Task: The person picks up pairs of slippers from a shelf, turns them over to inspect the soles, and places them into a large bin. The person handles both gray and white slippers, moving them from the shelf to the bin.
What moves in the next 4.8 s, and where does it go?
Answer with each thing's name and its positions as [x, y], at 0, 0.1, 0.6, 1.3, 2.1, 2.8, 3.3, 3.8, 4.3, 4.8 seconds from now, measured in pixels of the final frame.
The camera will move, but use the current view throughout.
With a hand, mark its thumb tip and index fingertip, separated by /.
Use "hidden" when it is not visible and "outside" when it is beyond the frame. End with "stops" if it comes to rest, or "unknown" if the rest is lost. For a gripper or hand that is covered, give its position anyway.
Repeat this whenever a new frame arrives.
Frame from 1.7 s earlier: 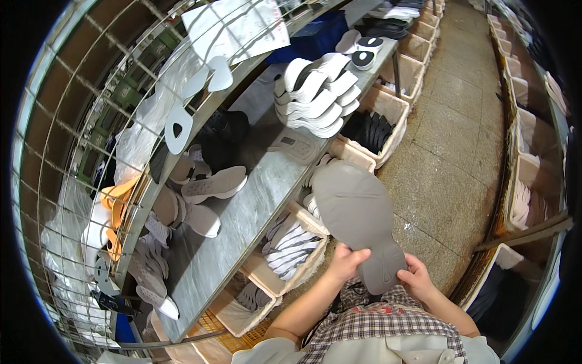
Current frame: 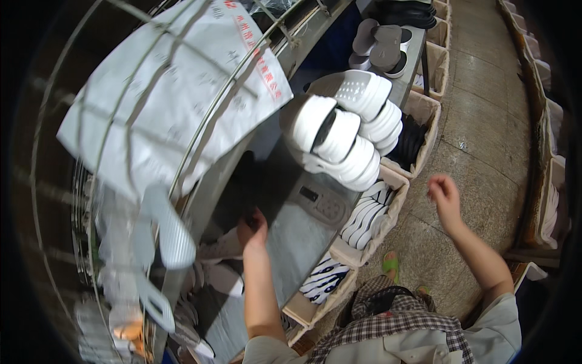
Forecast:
stack of dark gray soles: [250, 198] [273, 248] outside outside outside outside outside outside outside outside
left hand: [240, 214]/[244, 208] [267, 264]/[272, 259] outside/[352, 334] [380, 323]/[395, 310] [396, 328]/[408, 319] [375, 319]/[387, 299] [380, 323]/[393, 305] [372, 323]/[383, 303] [374, 334]/[388, 316] [375, 332]/[386, 314]
right hand: [430, 183]/[429, 178] [412, 242]/[409, 232] [407, 345]/[389, 306] [402, 361]/[412, 323] [406, 349]/[405, 325] outside/[427, 323] outside/[429, 329] outside/[430, 324] outside/[435, 329] outside/[432, 322]

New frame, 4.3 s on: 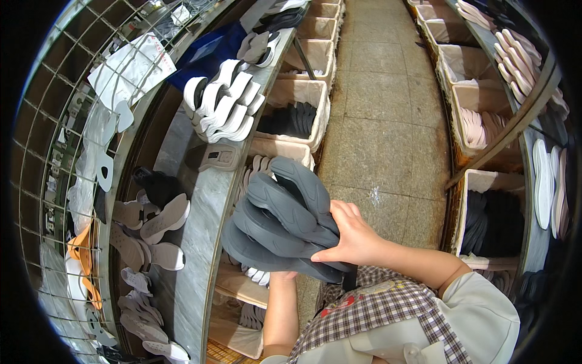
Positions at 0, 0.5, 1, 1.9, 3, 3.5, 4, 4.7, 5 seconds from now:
stack of dark gray soles: [285, 221] [289, 218] [313, 234] [312, 234] [304, 234] [252, 254] [256, 252] [283, 245] [285, 243]
left hand: [278, 235]/[287, 219] [282, 237]/[288, 221] [304, 241]/[304, 224] [285, 247]/[290, 231] [285, 256]/[285, 233] [266, 259]/[280, 239] [257, 256]/[278, 227] [257, 252]/[280, 238] [242, 262]/[263, 246]
right hand: [316, 260]/[323, 202] [322, 255]/[323, 203] [329, 228]/[322, 187] [362, 208]/[331, 209] [363, 234]/[332, 220] [302, 318]/[280, 255] [304, 304]/[284, 242] [355, 228]/[317, 222] [365, 215]/[326, 222]

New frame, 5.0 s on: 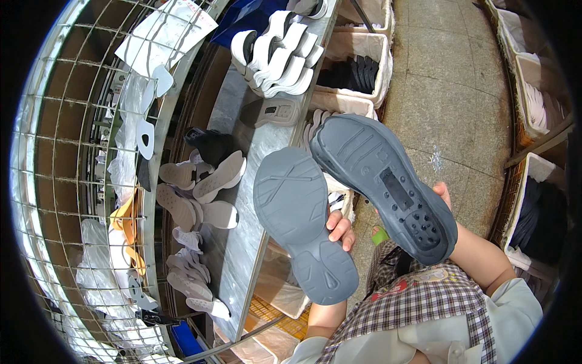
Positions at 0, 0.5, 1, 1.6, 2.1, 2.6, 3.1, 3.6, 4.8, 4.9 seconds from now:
stack of dark gray soles: [346, 207] [370, 213] [360, 210] [376, 211] [275, 146] [263, 100] stops
stack of dark gray soles: [212, 146] [212, 146] [212, 146] [212, 146] [212, 146] [212, 146] [212, 146] [215, 142] [365, 146] [377, 142]
beige sole with white edge: [219, 177] [219, 177] [219, 177] [219, 177] [219, 177] [219, 177] [219, 190] stops
left hand: [298, 227]/[322, 211] [338, 205]/[349, 195] [320, 215]/[331, 213] [350, 204]/[349, 195] [257, 150]/[275, 142] [248, 115]/[259, 125] [253, 180]/[246, 174] [218, 156]/[223, 154] [328, 179]/[327, 155] [334, 177]/[340, 150]
right hand: [433, 186]/[392, 189] [418, 207]/[384, 188] [433, 190]/[398, 193] [416, 196]/[383, 193] [329, 144]/[320, 137] [295, 107]/[296, 104] [302, 108]/[306, 102] [347, 174]/[345, 169] [389, 169]/[383, 142] [405, 168]/[398, 138]

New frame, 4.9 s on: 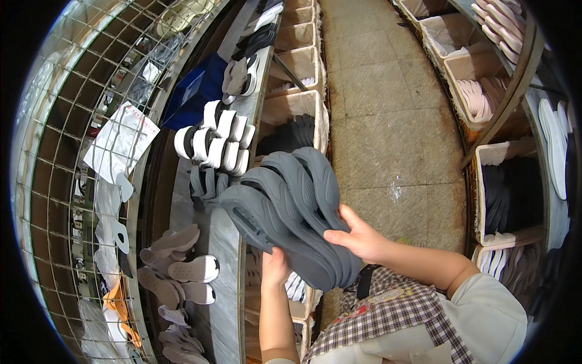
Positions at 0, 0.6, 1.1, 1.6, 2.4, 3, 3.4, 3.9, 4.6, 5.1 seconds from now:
stack of dark gray soles: [293, 218] [301, 223] [322, 237] [304, 232] [305, 231] [312, 229] [322, 227] [318, 230] [315, 232] [308, 240]
left hand: [273, 249]/[278, 222] [286, 243]/[295, 222] [294, 240]/[315, 229] [306, 251]/[307, 233] [303, 247]/[300, 229] [309, 256]/[299, 233] [319, 268]/[309, 243] [317, 268]/[307, 243] [308, 256]/[300, 240] [299, 260]/[297, 232]
right hand: [325, 230]/[321, 203] [336, 232]/[333, 202] [340, 221]/[346, 214] [341, 262]/[343, 211] [344, 266]/[344, 214] [346, 266]/[348, 213] [353, 258]/[348, 215] [350, 262]/[348, 217] [349, 261]/[345, 216] [345, 243]/[337, 205]

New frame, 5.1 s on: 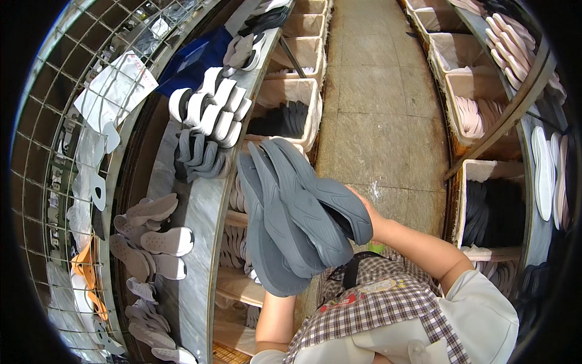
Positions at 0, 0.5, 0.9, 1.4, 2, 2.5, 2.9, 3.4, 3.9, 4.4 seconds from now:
stack of dark gray soles: [298, 214] [287, 208] [283, 208] [292, 206] [296, 210] [295, 205] [294, 206] [289, 213] [256, 231] [252, 233]
left hand: [286, 235]/[285, 207] [271, 222]/[302, 211] [273, 225]/[303, 213] [280, 227]/[306, 218] [277, 224]/[289, 211] [291, 221]/[302, 212] [289, 222]/[300, 213] [286, 223]/[295, 213] [281, 243]/[286, 226] [285, 245]/[287, 229]
right hand: [332, 226]/[328, 186] [325, 229]/[323, 190] [325, 230]/[321, 194] [326, 232]/[322, 195] [344, 192]/[324, 192] [347, 215]/[327, 190] [345, 226]/[328, 196] [340, 236]/[325, 203] [336, 228]/[296, 210] [324, 257]/[293, 222]

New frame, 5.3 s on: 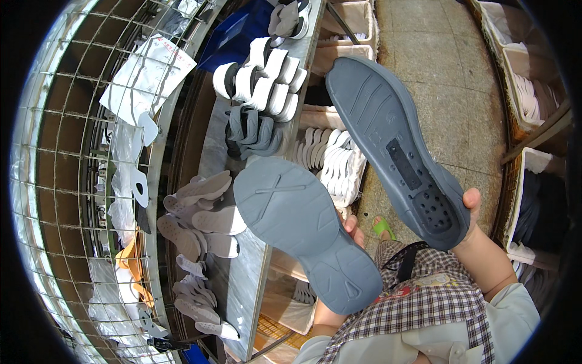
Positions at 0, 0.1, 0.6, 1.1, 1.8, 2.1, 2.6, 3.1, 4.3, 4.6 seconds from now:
stack of dark gray soles: [314, 232] [313, 232] [354, 206] [352, 207] [363, 211] [357, 210] [352, 211] [349, 209] [267, 181] [266, 183]
left hand: [312, 235]/[325, 210] [310, 233]/[325, 208] [329, 220]/[343, 197] [317, 224]/[331, 195] [333, 219]/[348, 207] [322, 218]/[336, 213] [311, 225]/[320, 220] [315, 211]/[308, 199] [227, 183]/[232, 183] [217, 186]/[222, 186]
right hand: [467, 195]/[413, 175] [463, 195]/[411, 177] [418, 214]/[386, 192] [434, 195]/[391, 194] [422, 217]/[386, 193] [430, 201]/[389, 203] [434, 190]/[390, 194] [394, 198]/[363, 201] [293, 178]/[288, 178] [290, 181]/[286, 181]

